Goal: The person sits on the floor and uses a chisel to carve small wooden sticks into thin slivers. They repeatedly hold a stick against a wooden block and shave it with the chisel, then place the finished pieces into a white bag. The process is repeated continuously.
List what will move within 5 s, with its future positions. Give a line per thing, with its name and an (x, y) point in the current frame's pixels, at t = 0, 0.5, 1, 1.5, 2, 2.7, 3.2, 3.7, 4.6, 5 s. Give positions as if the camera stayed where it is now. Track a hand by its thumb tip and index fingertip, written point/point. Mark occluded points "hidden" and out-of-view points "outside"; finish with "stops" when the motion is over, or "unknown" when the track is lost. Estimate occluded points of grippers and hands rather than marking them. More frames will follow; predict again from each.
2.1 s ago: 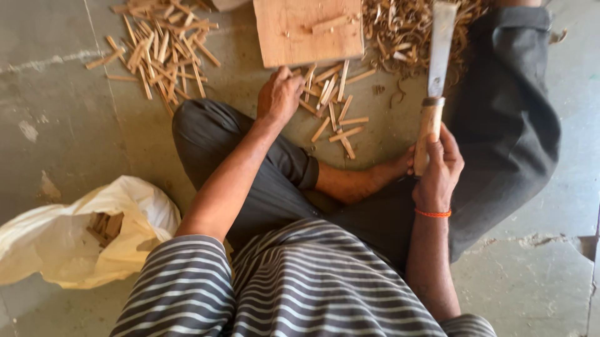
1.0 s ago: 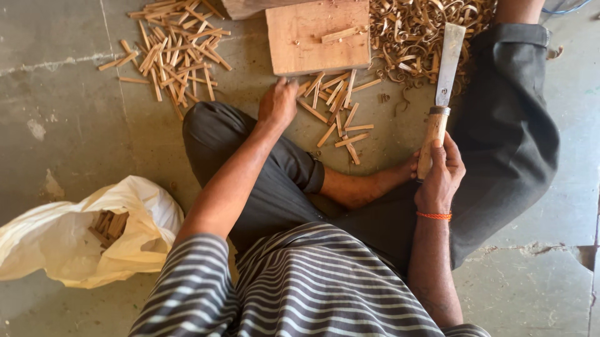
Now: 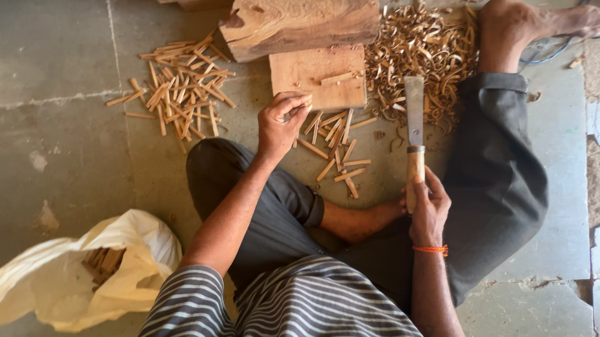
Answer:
wooden-handled chisel: (415, 149) (390, 135) (371, 136) (362, 134) (355, 111) (385, 131) (371, 139) (360, 130) (385, 135) (377, 137)
small wooden stick: (303, 102) (335, 72) (334, 66) (336, 63) (335, 56) (336, 63) stops
left hand: (307, 105)/(308, 95) (344, 94)/(338, 80) (339, 86)/(336, 74) (339, 85)/(342, 78) (339, 84)/(343, 77) (336, 85)/(346, 78) (343, 84)/(342, 56) (343, 88)/(349, 84) (348, 91)/(346, 81) (341, 88)/(347, 80)
right hand: (416, 177)/(419, 165) (391, 167)/(399, 152) (378, 168)/(387, 149) (366, 161)/(376, 143) (360, 145)/(370, 128) (388, 164)/(397, 147) (376, 172)/(386, 154) (361, 159)/(373, 140) (388, 168)/(397, 151) (379, 168)/(390, 151)

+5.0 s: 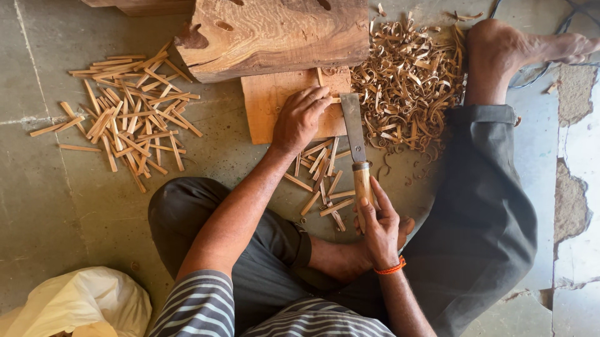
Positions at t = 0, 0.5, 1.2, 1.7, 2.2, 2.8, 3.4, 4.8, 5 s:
wooden-handled chisel: (360, 166) (361, 168) (338, 141) (338, 134) (369, 156) (347, 157) (334, 138) (346, 163) (340, 152)
left hand: (319, 105)/(327, 97) (323, 105)/(323, 86) (319, 101)/(326, 97) (316, 98)/(326, 95) (328, 104)/(326, 89) (320, 101)/(326, 96) (316, 102)/(326, 92) (318, 101)/(324, 100) (321, 100)/(324, 98)
right hand: (364, 201)/(372, 179) (363, 205)/(373, 183) (341, 173)/(351, 151) (341, 174)/(350, 152) (371, 195)/(379, 171) (351, 194)/(361, 170) (341, 172)/(346, 152) (351, 197)/(359, 174) (344, 182)/(354, 158)

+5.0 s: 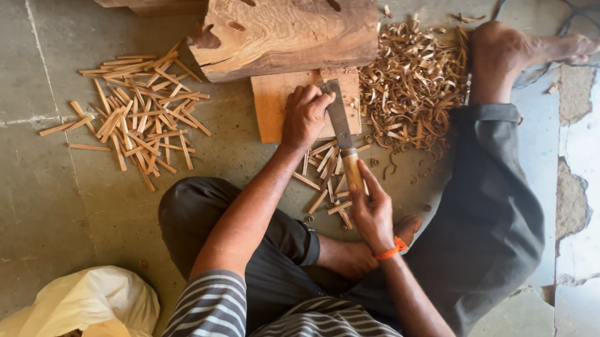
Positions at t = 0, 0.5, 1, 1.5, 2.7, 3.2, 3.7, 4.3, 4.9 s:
wooden-handled chisel: (348, 152) (344, 142) (370, 166) (355, 160) (345, 135) (353, 160) (345, 143) (361, 173) (359, 170)
small wooden stick: (322, 82) (325, 80) (322, 83) (319, 80) (319, 79) (319, 81) (321, 87) (299, 85) hidden
left hand: (328, 99)/(331, 97) (323, 100)/(329, 88) (332, 103)/(326, 85) (325, 101)/(329, 89) (322, 100)/(329, 95) (320, 98)/(329, 97) (322, 102)/(326, 97) (285, 94)/(286, 76) (134, 140)/(109, 127)
right hand: (352, 182)/(361, 158) (352, 178)/(354, 157) (373, 204)/(383, 180) (361, 196)/(369, 170) (354, 178)/(361, 156) (359, 188)/(366, 163) (350, 171)/(357, 149) (361, 206)/(368, 183) (360, 201)/(367, 179)

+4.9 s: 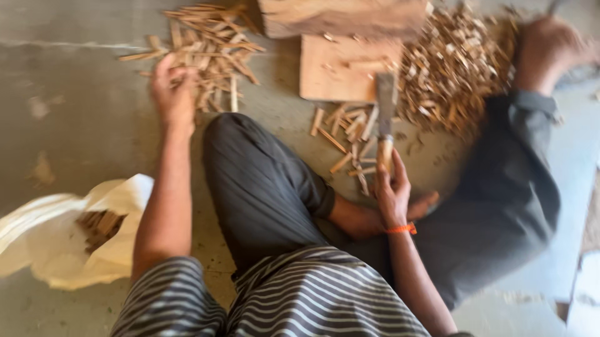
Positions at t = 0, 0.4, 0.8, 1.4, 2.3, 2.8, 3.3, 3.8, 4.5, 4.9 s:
wooden-handled chisel: (385, 139) (382, 133) (385, 136) (382, 135) (381, 136) (381, 140) (383, 131) (371, 100) (371, 96) (397, 126)
small wooden stick: (316, 121) (316, 121) (347, 111) (336, 88) (340, 79) (375, 43) (361, 36) (354, 30) (361, 29) (368, 31)
left hand: (192, 69)/(176, 52) (325, 112)/(320, 113) (330, 109)/(332, 112) (319, 97)/(319, 92) (330, 98)/(321, 70) (366, 65)/(372, 58) (358, 69)/(361, 45) (356, 71)/(363, 63) (357, 67)/(362, 60) (365, 71)/(368, 63)
right hand: (382, 167)/(391, 150) (378, 163)/(390, 146) (382, 166)/(393, 148) (377, 164)/(389, 148) (375, 165)/(386, 149) (377, 168)/(387, 150) (383, 167)/(394, 146) (370, 133)/(380, 116) (375, 125)/(379, 110) (397, 159)/(406, 141)

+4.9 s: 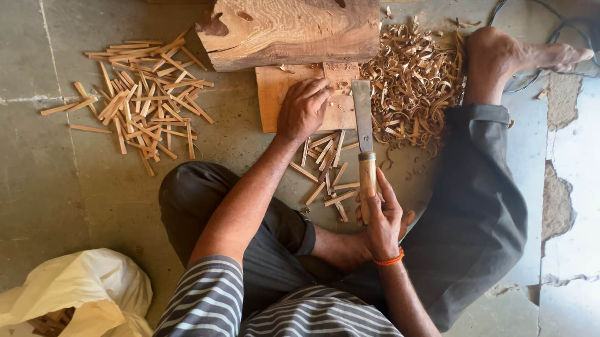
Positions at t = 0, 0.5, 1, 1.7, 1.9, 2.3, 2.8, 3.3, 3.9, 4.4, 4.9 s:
wooden-handled chisel: (367, 155) (353, 158) (346, 151) (371, 146) (366, 155) (363, 156) (351, 157) (344, 141) (340, 128) (356, 154) (351, 157)
right hand: (371, 191)/(377, 169) (357, 195)/(366, 173) (349, 180)/(357, 157) (370, 182)/(378, 161) (369, 189)/(375, 169) (365, 189)/(373, 169) (356, 190)/(363, 170) (348, 174)/(355, 152) (348, 165)/(354, 147) (359, 189)/(369, 167) (353, 191)/(363, 168)

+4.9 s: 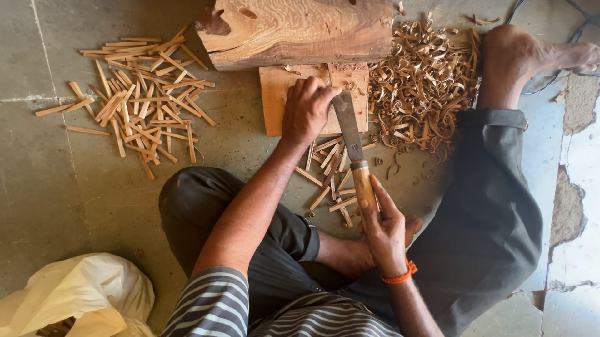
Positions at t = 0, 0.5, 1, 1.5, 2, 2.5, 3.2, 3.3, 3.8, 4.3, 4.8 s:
wooden-handled chisel: (359, 164) (357, 158) (357, 141) (367, 161) (364, 163) (355, 157) (347, 130) (353, 152) (377, 154) (358, 164) (339, 138)
right hand: (361, 201)/(372, 176) (359, 194)/(368, 170) (356, 178)/(365, 156) (370, 200)/(380, 176) (368, 203)/(378, 180) (357, 192)/(367, 169) (352, 172)/(360, 149) (355, 177)/(363, 153) (378, 195)/(387, 171) (362, 200)/(371, 177) (341, 164)/(352, 143)

